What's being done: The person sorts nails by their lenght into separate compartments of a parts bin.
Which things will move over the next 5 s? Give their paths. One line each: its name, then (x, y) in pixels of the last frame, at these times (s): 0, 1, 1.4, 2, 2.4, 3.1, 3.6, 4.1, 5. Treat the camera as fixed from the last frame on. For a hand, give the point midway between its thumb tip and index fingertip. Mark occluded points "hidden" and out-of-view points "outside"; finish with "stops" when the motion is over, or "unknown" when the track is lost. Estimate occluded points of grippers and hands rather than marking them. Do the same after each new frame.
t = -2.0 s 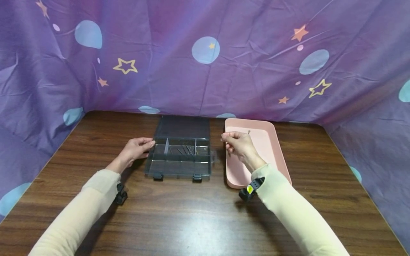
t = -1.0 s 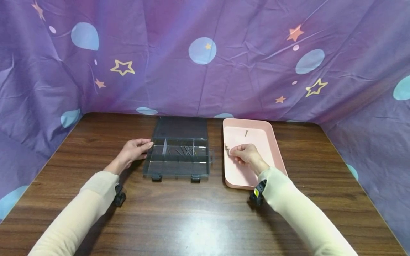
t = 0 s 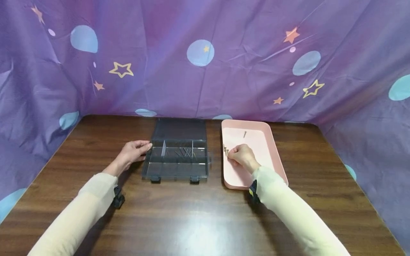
short brass nail: (227, 152) (227, 152) (227, 153) (228, 151) (229, 150) (211, 141) (203, 148) (200, 154) (200, 154)
right hand: (235, 158) (236, 157) (237, 157) (237, 156) (237, 154) (219, 145) (211, 145) (216, 144) (233, 151)

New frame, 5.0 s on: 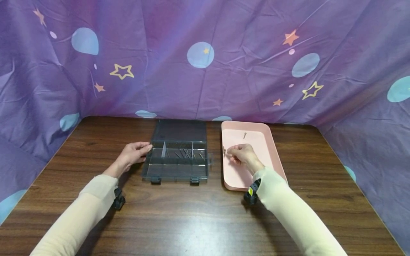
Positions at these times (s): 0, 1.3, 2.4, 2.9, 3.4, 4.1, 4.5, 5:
short brass nail: (224, 153) (225, 154) (225, 152) (226, 150) (227, 147) (212, 142) (206, 143) (201, 150)
right hand: (233, 152) (232, 157) (233, 157) (233, 155) (234, 151) (220, 146) (213, 146) (210, 150)

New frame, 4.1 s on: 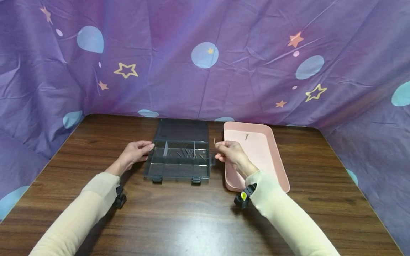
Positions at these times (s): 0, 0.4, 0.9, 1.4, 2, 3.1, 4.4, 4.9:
short brass nail: (215, 142) (209, 144) (203, 150) (201, 156) (201, 156) (201, 156) hidden hidden
right hand: (222, 146) (215, 146) (212, 150) (218, 143) (236, 145) (237, 141) unknown

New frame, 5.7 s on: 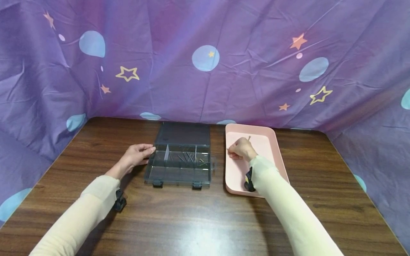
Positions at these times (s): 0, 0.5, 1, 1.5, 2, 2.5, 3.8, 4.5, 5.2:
short brass nail: (228, 150) (228, 150) (229, 148) (232, 143) (222, 140) (206, 146) hidden hidden hidden
right hand: (235, 151) (235, 152) (235, 150) (237, 144) (228, 140) (213, 147) (255, 133) (256, 138) (254, 140)

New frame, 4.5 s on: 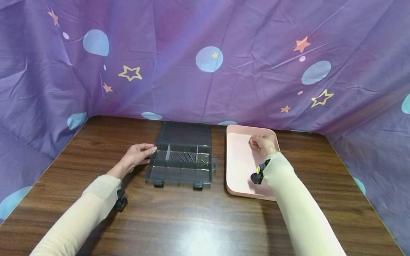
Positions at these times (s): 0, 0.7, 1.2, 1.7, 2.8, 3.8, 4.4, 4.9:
short brass nail: (249, 141) (249, 142) (248, 142) (249, 140) (251, 135) (219, 139) (208, 148) (205, 155)
right hand: (256, 139) (255, 141) (254, 142) (257, 145) (258, 137) (226, 141) (216, 150) (216, 150)

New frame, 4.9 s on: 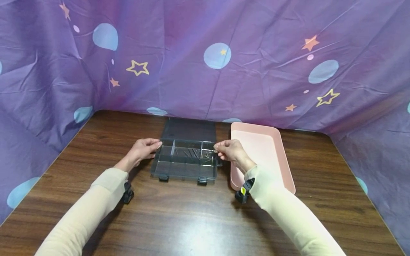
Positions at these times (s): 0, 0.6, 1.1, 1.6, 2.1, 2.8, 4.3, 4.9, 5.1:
translucent gray parts bin with hinged lid: (188, 141) (188, 141) (188, 141) (189, 141) (189, 141) (189, 141) (189, 143) (187, 151) (186, 152)
left hand: (168, 142) (166, 134) (168, 127) (173, 129) (170, 128) (170, 125) (165, 126) (162, 132) (162, 137)
right hand: (221, 146) (229, 133) (224, 132) (223, 133) (221, 131) (221, 127) (227, 130) (227, 143) (226, 145)

